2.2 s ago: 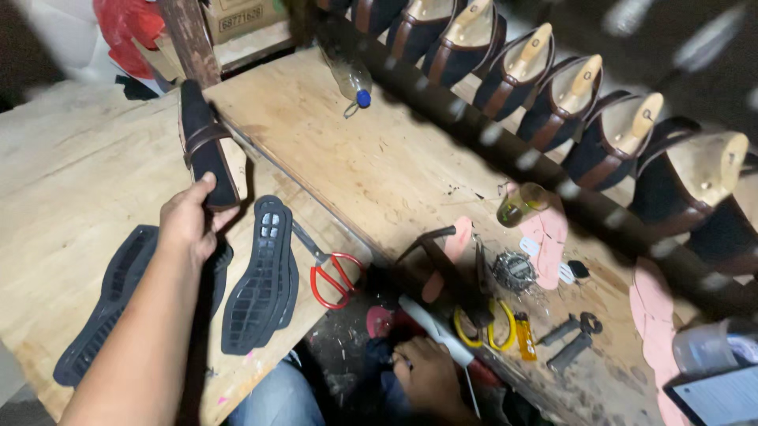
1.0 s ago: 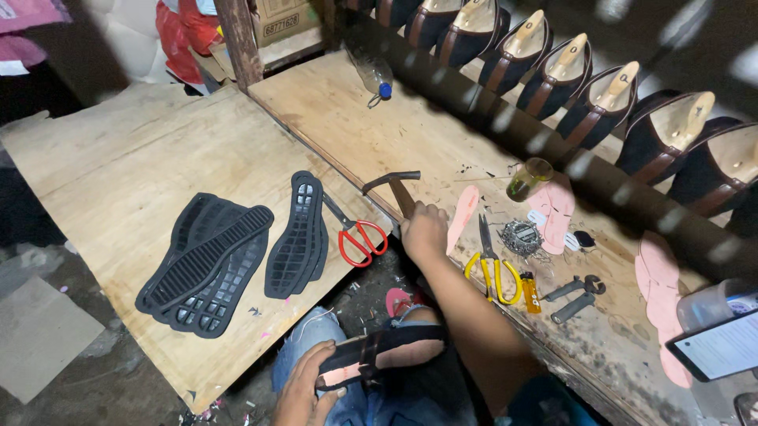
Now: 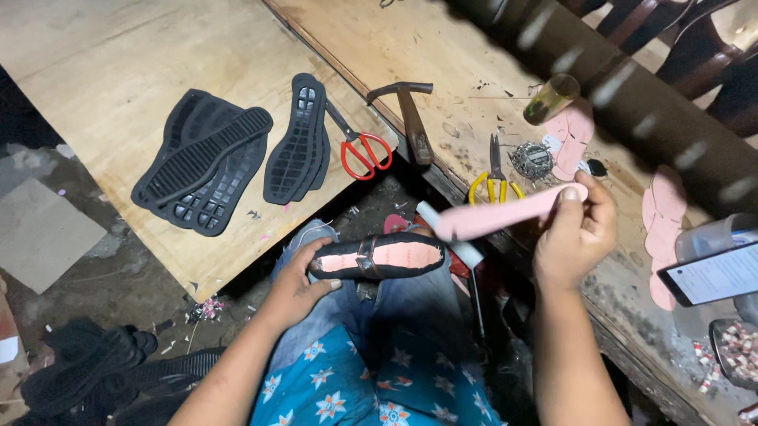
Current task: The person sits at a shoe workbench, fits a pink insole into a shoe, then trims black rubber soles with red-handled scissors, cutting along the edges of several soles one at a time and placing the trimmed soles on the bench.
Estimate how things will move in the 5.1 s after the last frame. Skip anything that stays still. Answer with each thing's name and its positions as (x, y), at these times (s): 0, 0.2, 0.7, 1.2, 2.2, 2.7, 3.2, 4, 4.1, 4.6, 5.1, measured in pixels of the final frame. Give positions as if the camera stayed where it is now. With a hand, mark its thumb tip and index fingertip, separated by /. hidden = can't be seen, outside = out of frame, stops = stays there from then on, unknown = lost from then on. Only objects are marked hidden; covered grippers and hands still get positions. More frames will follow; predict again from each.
black shoe with brown strap on a wooden last: (377, 257) (380, 259) (380, 262) (383, 267) (389, 237) (389, 298) stops
pink insole: (509, 212) (479, 281) (434, 278) (365, 255) (334, 242) (309, 299) (320, 275) (394, 182) (403, 189) (404, 194) (407, 193)
yellow-handled scissors: (495, 180) (495, 180) (495, 180) (495, 180) (496, 186) (452, 290) (456, 283) (411, 258) (405, 251) (406, 259) (410, 262)
left hand: (336, 286)/(328, 241) (341, 290)/(333, 244) (346, 286)/(343, 251) (342, 242)/(352, 239) (334, 250)/(340, 225) (306, 297)/(324, 277) (311, 285)/(327, 256) (373, 198)/(376, 153) (380, 201)/(385, 158) (384, 208)/(388, 164) (388, 211)/(393, 170)
right hand: (570, 193)/(578, 178) (505, 233)/(517, 213) (431, 292)/(425, 284) (405, 286)/(397, 278) (491, 214)/(501, 199) (448, 293)/(446, 268) (459, 289)/(456, 272) (393, 278)/(409, 257) (393, 271)/(409, 252) (391, 269)/(399, 251) (396, 267)/(407, 265)

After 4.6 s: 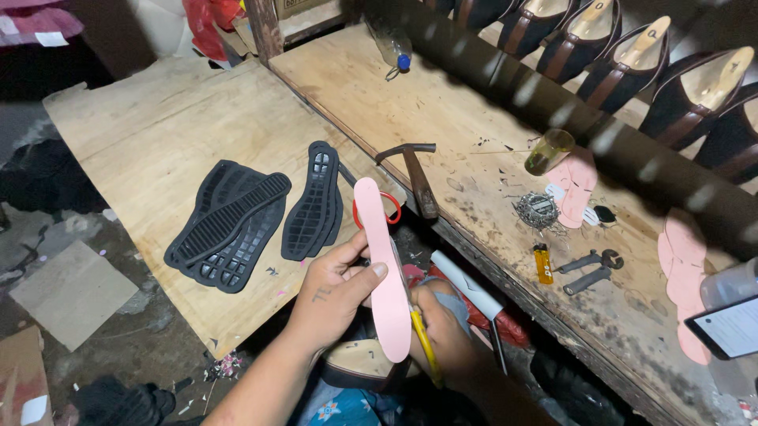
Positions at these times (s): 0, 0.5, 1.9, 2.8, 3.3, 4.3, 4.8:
pink insole: (384, 269) (388, 271) (394, 295) (402, 316) (409, 337) (352, 192) (358, 207)
yellow-handled scissors: (415, 312) (419, 313) (420, 318) (418, 318) (413, 311) (453, 274) (412, 299)
left hand: (382, 270)/(386, 228) (387, 272)/(391, 233) (382, 265)/(381, 254) (382, 267)/(381, 260) (384, 270)/(384, 269) (342, 256)/(337, 243) (375, 263)/(376, 239)
right hand: (394, 326)/(402, 308) (400, 323)/(411, 321) (401, 329)/(405, 330) (398, 332)/(408, 331) (399, 324)/(405, 321) (427, 295)/(436, 286) (398, 329)/(398, 302)

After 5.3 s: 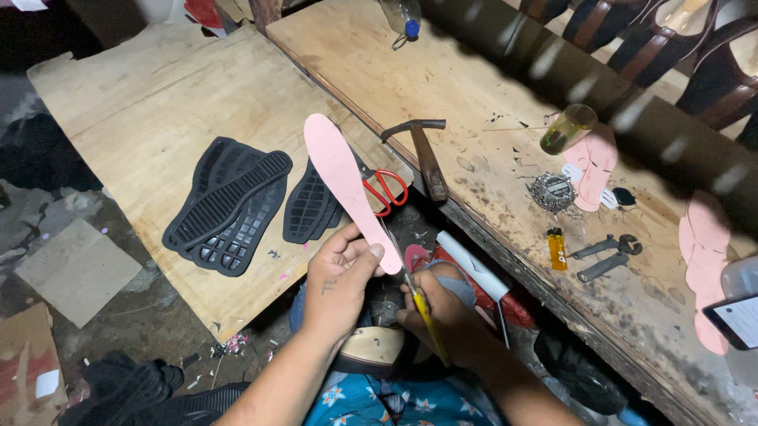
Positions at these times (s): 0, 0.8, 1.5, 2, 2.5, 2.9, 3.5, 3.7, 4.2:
pink insole: (349, 193) (371, 203) (373, 211) (380, 232) (374, 241) (384, 252) (392, 260) (389, 264) (316, 165)
yellow-handled scissors: (417, 292) (419, 298) (420, 304) (421, 308) (421, 310) (426, 310) (435, 287) (442, 283) (471, 258)
left hand: (378, 249)/(376, 225) (387, 259)/(393, 232) (374, 248)/(378, 243) (385, 265)/(390, 262) (377, 254)/(378, 249) (387, 266)/(388, 262) (394, 274)/(392, 270) (393, 276)/(390, 274) (300, 218)/(290, 205)
right hand: (401, 318)/(407, 294) (401, 314)/(410, 305) (403, 318)/(412, 319) (400, 320)/(411, 316) (402, 323)/(411, 323) (404, 319)/(410, 316) (421, 297)/(420, 289) (420, 302)/(424, 293) (466, 266)/(444, 275)

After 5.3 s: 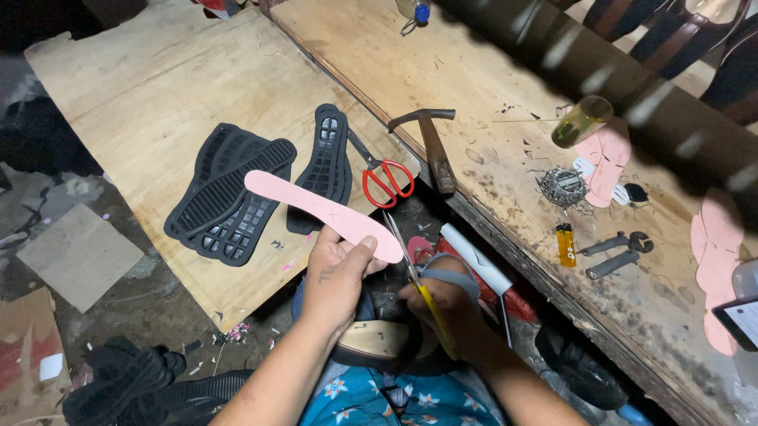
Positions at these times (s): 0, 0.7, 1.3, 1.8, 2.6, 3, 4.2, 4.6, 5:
pink insole: (326, 213) (346, 219) (363, 227) (379, 237) (386, 252) (376, 233) (355, 310) (356, 257) (405, 270)
yellow-handled scissors: (419, 285) (427, 293) (430, 299) (430, 303) (427, 304) (447, 265) (432, 273) (647, 287) (681, 317)
left hand: (370, 239)/(368, 223) (385, 255)/(385, 236) (393, 269)/(398, 248) (402, 278)/(411, 260) (388, 264)/(394, 258) (362, 254)/(380, 243) (377, 258)/(382, 246) (299, 251)/(296, 240) (337, 267)/(344, 259)
right hand: (411, 300)/(412, 306) (419, 307)/(426, 323) (424, 308)/(427, 326) (418, 316)/(429, 328) (411, 313)/(418, 319) (424, 281)/(417, 292) (412, 287)/(424, 273) (633, 297)/(668, 308) (670, 330)/(700, 339)

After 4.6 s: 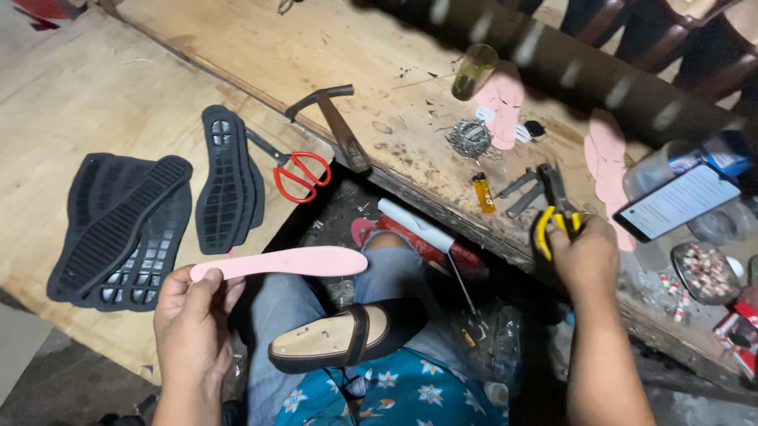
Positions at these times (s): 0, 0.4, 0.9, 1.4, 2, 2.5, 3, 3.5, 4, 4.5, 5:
black shoe with brown strap on a wooden last: (348, 335) (348, 335) (348, 335) (338, 316) (338, 290) (333, 287) (335, 288) (336, 287) (344, 287) (352, 289) (353, 289)
pink insole: (282, 263) (337, 261) (374, 287) (356, 269) (349, 270) (344, 283) (344, 284) (345, 285) (348, 288) (359, 289) (358, 289)
yellow-handled scissors: (559, 213) (592, 230) (590, 237) stops
left hand: (214, 274)/(207, 264) (263, 279)/(269, 268) (303, 298)/(309, 285) (286, 319)/(279, 299) (292, 309)/(286, 274) (287, 315)/(283, 279) (282, 311)/(283, 280) (282, 307)/(285, 281) (291, 309)/(289, 287) (342, 299)/(327, 278) (345, 296)/(326, 280)
right hand: (550, 225)/(579, 226) (585, 244)/(609, 245) (445, 296)/(440, 267) (412, 291)/(400, 276) (395, 257)/(389, 250) (387, 269)/(382, 265) (389, 269)/(384, 265) (388, 272)/(386, 268) (408, 268)/(408, 272) (409, 279)/(411, 283) (408, 279)/(414, 286)

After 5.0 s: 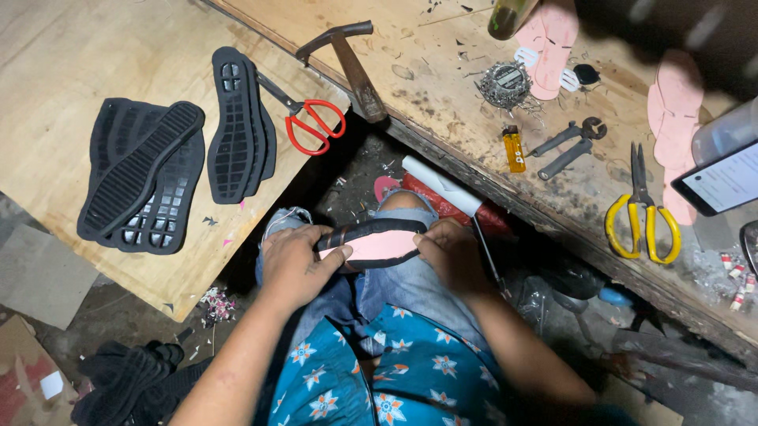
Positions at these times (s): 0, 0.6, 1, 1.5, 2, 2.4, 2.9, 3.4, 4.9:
black shoe with brown strap on a wooden last: (361, 246) (361, 242) (357, 245) (345, 235) (335, 236) stops
wooden-handled hammer: (354, 73) (354, 73) (354, 73) (344, 37) (439, 218) (387, 255) (348, 240) (340, 251) (454, 239)
pink insole: (365, 246) (363, 241) (363, 244) (347, 232) (336, 231) (331, 227) (337, 227) stops
left hand: (349, 253)/(331, 235) (356, 251)/(334, 240) (346, 251)/(335, 230) (298, 238)/(289, 234) (288, 237)/(284, 228) (287, 233)/(285, 227) (286, 231)/(285, 222) (282, 238)/(279, 225) (290, 241)/(281, 224)
right hand: (420, 240)/(427, 248) (388, 245)/(384, 218) (356, 214)/(361, 182) (357, 75)/(360, 83) (393, 237)/(397, 244) (363, 276)/(373, 243) (353, 280)/(375, 269) (339, 277)/(363, 266) (445, 267)/(455, 255)

